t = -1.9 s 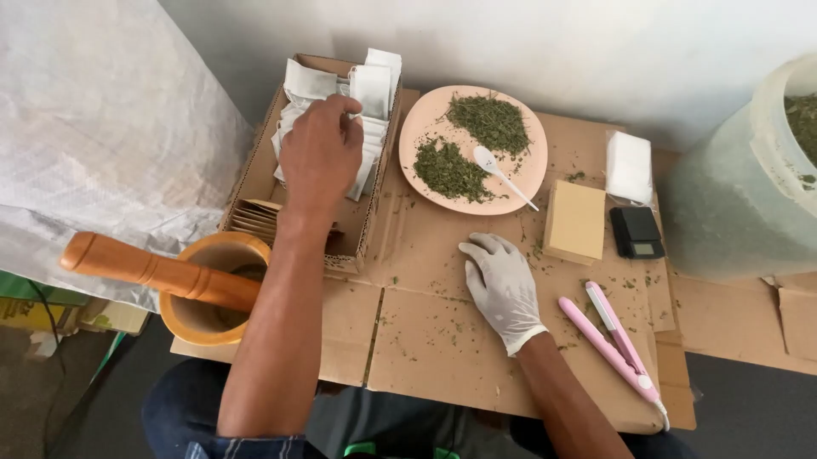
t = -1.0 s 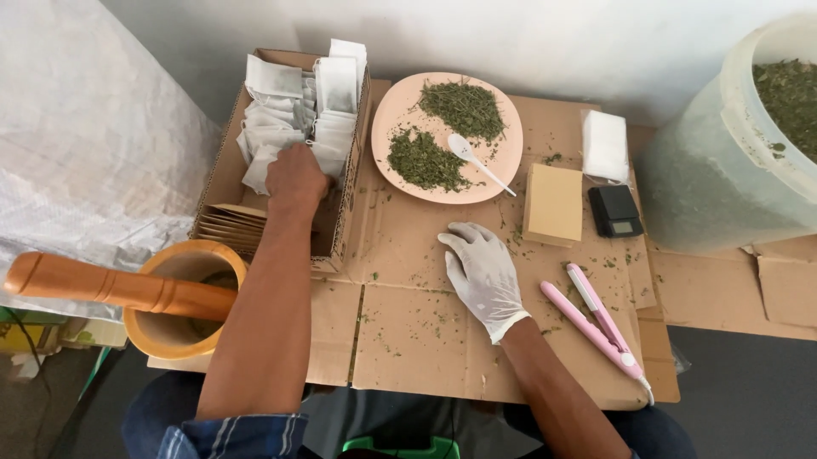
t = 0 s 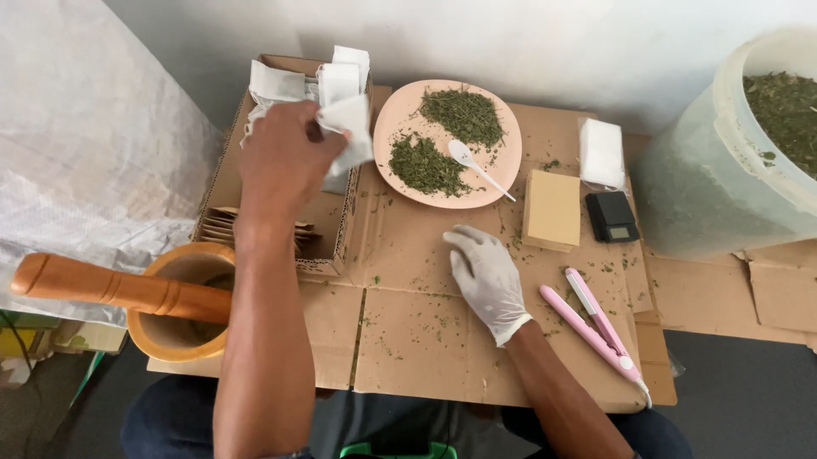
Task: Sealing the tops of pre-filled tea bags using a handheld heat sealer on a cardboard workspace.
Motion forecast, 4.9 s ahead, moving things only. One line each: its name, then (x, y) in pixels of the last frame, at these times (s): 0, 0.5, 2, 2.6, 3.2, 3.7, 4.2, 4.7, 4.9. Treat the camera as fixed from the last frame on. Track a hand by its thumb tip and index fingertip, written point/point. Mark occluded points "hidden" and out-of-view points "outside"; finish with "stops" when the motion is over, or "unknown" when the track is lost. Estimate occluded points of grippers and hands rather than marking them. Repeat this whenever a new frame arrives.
white filled tea bag: (349, 130) (448, 246) (435, 268) (415, 254) (449, 274) (452, 282) stops
pink handheld heat sealer: (594, 328) hidden hidden (586, 315) (526, 286) (492, 284) stops
left hand: (337, 143)/(331, 145) (442, 248)/(452, 232) (432, 284)/(412, 223) (414, 267)/(403, 208) (445, 288)/(444, 229) (450, 299)/(459, 239) stops
right hand: (454, 255)/(444, 236) (465, 229)/(461, 222) (505, 262)/(513, 226) (581, 337)/(594, 311) (527, 314)/(523, 264) (496, 301)/(495, 264) (495, 298)/(492, 270) stops

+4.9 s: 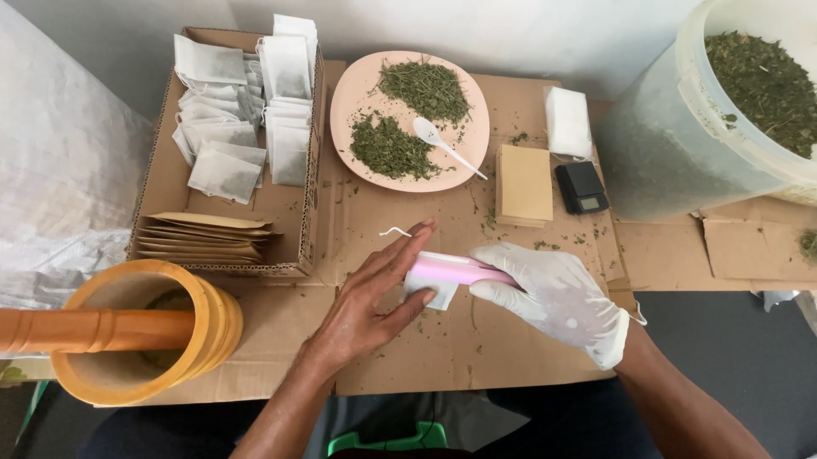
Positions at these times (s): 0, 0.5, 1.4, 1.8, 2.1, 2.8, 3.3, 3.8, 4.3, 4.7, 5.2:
white filled tea bag: (434, 280) (434, 281) (433, 281) (434, 281) (434, 280) (434, 269) (436, 223) stops
pink handheld heat sealer: (472, 273) (471, 273) (470, 273) (471, 273) (471, 272) (470, 264) (469, 214) stops
left hand: (431, 297)/(430, 229) (430, 299)/(426, 228) (430, 297)/(424, 226) (429, 298)/(423, 225) (428, 297)/(421, 226) (430, 285)/(423, 211) (431, 230)/(425, 158) stops
right hand: (479, 286)/(469, 257) (478, 288)/(469, 256) (480, 286)/(470, 259) (480, 285)/(470, 258) (479, 285)/(468, 258) (480, 275)/(470, 249) (470, 224)/(466, 206) (466, 216)/(463, 200) (466, 218)/(463, 201) stops

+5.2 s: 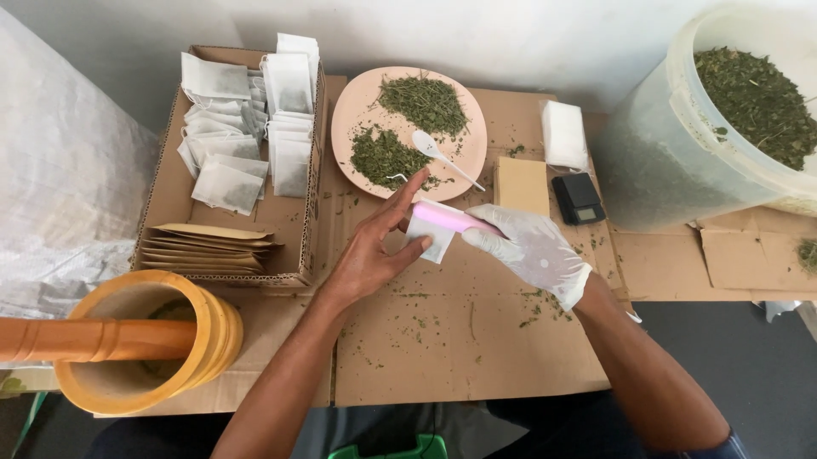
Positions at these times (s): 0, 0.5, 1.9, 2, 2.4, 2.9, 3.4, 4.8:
white filled tea bag: (431, 233) (431, 234) (424, 226) (426, 226) (422, 225) (418, 223) (431, 229) (499, 203)
pink handheld heat sealer: (465, 223) (465, 224) (544, 292) (541, 298) (530, 299) stops
brown kraft paper sachet: (522, 187) (522, 187) (522, 187) (522, 187) (522, 187) (522, 187) (532, 176) (422, 260)
left hand: (428, 240)/(420, 171) (428, 240)/(420, 171) (419, 234)/(408, 164) (420, 234)/(409, 164) (418, 235)/(403, 164) (414, 233)/(397, 161) (426, 244)/(413, 163) (426, 255)/(396, 155)
right hand: (463, 232)/(461, 218) (464, 232)/(462, 219) (531, 316)/(535, 278) (526, 320)/(526, 279) (538, 282)/(536, 258) (527, 238)/(527, 219) (562, 174)/(559, 167) (510, 185)/(497, 151)

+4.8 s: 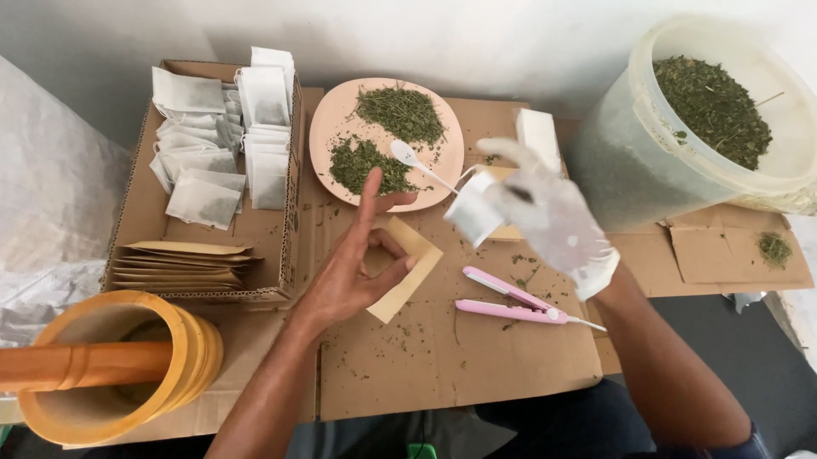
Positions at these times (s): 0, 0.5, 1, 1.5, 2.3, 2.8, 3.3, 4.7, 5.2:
white filled tea bag: (476, 209) (446, 230) (459, 218) hidden hidden hidden hidden (468, 224) (457, 222)
brown kraft paper sachet: (402, 268) (419, 274) (428, 240) (439, 245) (436, 249) (433, 261) (433, 254) (422, 255) (426, 254)
left hand: (407, 263)/(372, 166) (422, 266)/(398, 167) (440, 273)/(435, 204) (432, 266)/(440, 225) (424, 287)/(444, 207) (442, 294)/(451, 205) (436, 286)/(444, 206) (437, 281)/(412, 227) (459, 279)/(418, 216)
right hand: (486, 191)/(472, 158) (450, 238)/(435, 237) (438, 234)/(438, 228) (432, 237)/(440, 248) (443, 254)/(444, 237) (444, 263)/(451, 251) (443, 257)/(447, 244) (481, 224)/(480, 209) (457, 224)/(463, 153)

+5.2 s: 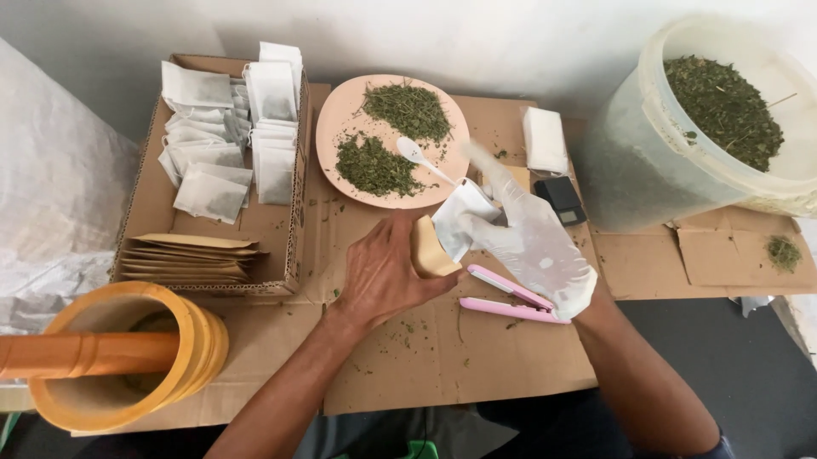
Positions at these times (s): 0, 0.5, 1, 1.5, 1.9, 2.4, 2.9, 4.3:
white filled tea bag: (463, 219) (459, 216) (454, 214) (448, 224) (447, 226) (444, 226) (430, 232) hidden
brown kraft paper sachet: (431, 251) (428, 249) (427, 245) (421, 244) (424, 249) (423, 245) (418, 243) (422, 210)
left hand: (465, 276)/(424, 212) (463, 273)/(419, 215) (454, 272)/(415, 211) (447, 267)/(405, 213) (449, 272)/(413, 215) (447, 266)/(412, 214) (436, 262)/(409, 217) (435, 255)/(347, 164)
right hand: (463, 221)/(470, 150) (462, 220)/(464, 193) (452, 224)/(466, 200) (438, 241)/(447, 219) (428, 243)/(435, 192) (440, 239)/(446, 224) (436, 247)/(424, 236) (426, 237)/(415, 211)

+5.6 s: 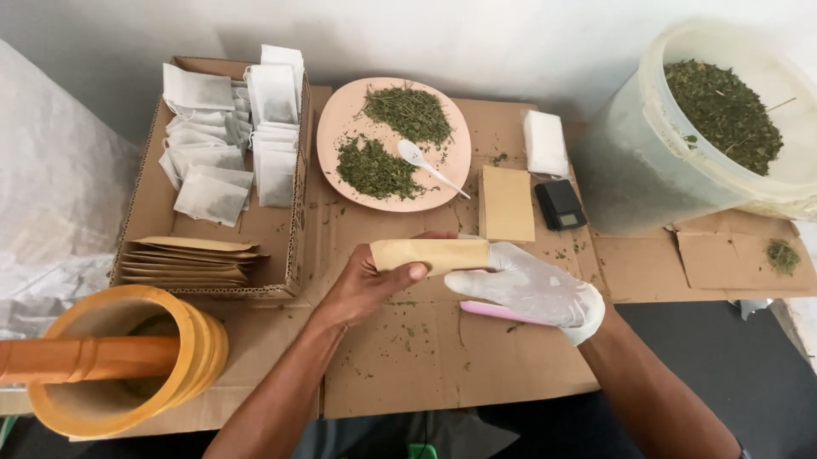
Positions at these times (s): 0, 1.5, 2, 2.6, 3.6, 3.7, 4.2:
pink handheld heat sealer: (508, 311) (508, 311) (508, 311) (508, 311) (508, 311) (519, 299) (561, 255)
brown kraft paper sachet: (431, 255) (428, 271) (425, 255) (426, 258) (427, 240) (429, 239) (437, 246)
left hand: (433, 268)/(446, 237) (424, 250)/(419, 242) (424, 229)/(424, 246) (415, 223)/(420, 228) (406, 226)/(413, 224) (403, 226)/(413, 224) (409, 230)/(425, 230)
right hand: (448, 296)/(420, 271) (448, 259)/(455, 256) (444, 239)/(456, 251) (451, 235)/(458, 236) (499, 344)/(514, 280) (499, 339)/(516, 280) (508, 280)/(528, 232)

